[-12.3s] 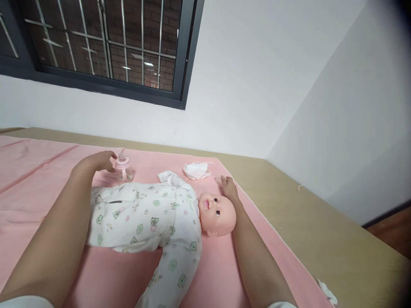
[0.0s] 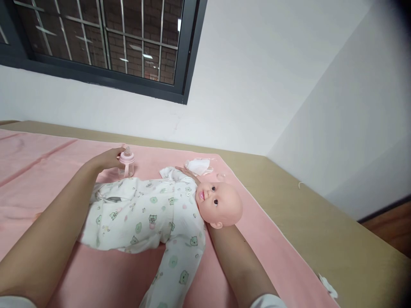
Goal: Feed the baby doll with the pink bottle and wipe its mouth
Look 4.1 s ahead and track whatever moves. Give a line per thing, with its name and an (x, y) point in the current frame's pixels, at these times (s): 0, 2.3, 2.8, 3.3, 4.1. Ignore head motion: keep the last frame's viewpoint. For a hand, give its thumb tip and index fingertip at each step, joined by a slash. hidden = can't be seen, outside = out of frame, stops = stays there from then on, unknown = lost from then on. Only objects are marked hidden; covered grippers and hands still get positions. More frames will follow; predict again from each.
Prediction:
white tissue: (199, 165) (199, 165) (199, 165) (199, 165) (207, 172)
left hand: (124, 162)/(129, 158) (232, 189)/(222, 199) (230, 191)/(227, 194) (227, 194)/(223, 201) (209, 162)/(200, 174)

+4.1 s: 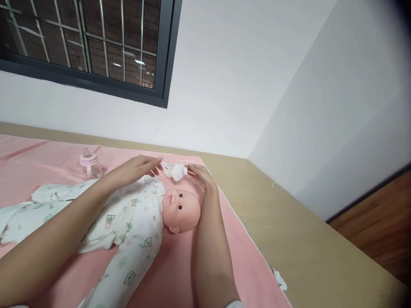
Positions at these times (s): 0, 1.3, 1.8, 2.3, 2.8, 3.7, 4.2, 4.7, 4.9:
white tissue: (178, 172) (130, 184) (151, 208) (153, 209) (154, 203) (159, 198) (159, 202) (161, 200) (159, 195)
left hand: (164, 159)/(161, 172) (135, 176)/(129, 177) (165, 200)/(156, 199) (164, 199)/(157, 200) (161, 193)/(161, 196) (160, 185)/(168, 190) (162, 193)/(169, 200) (159, 188)/(169, 191) (161, 184)/(167, 185)
right hand: (188, 165)/(185, 166) (177, 154)/(175, 153) (183, 175)/(183, 173) stops

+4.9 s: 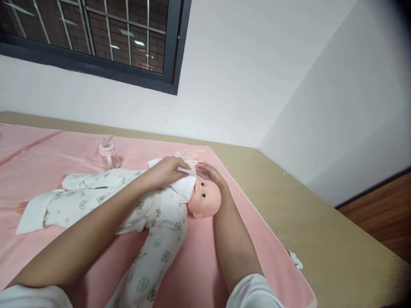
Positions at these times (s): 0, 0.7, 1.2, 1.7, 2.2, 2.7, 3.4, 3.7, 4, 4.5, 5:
white tissue: (184, 185) (184, 197) (183, 197) (182, 192) (186, 187) (187, 197) (184, 190) (184, 199) (185, 199) (183, 199) (181, 197)
left hand: (186, 175)/(191, 176) (189, 190)/(183, 191) (185, 187)/(181, 189) (187, 181)/(188, 183) (188, 178)/(191, 181) (192, 185)/(195, 188) (188, 178)/(190, 180) (189, 191)/(186, 193) (193, 190)/(187, 194) (189, 190)/(191, 192) (188, 186)/(186, 190)

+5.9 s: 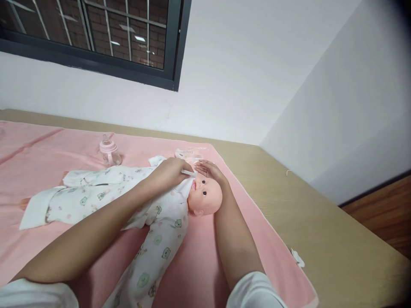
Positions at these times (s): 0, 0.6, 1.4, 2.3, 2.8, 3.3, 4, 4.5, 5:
white tissue: (185, 184) (186, 193) (176, 169) (189, 161) (211, 167) (219, 172) (187, 147) (187, 154) (187, 154)
left hand: (188, 175)/(193, 175) (187, 182)/(199, 185) (179, 159)/(185, 159) (154, 140)/(161, 138) (106, 120)/(113, 121) (106, 121)/(111, 122) (100, 122)/(104, 124) (99, 126)/(98, 120) (107, 150)/(105, 134)
right hand: (201, 162)/(200, 161) (200, 163)/(200, 161) (208, 147)/(206, 141) (198, 148)/(199, 148) (220, 160)/(211, 160) (223, 167)/(218, 164) (198, 151)/(196, 144) (212, 154)/(208, 149) unknown

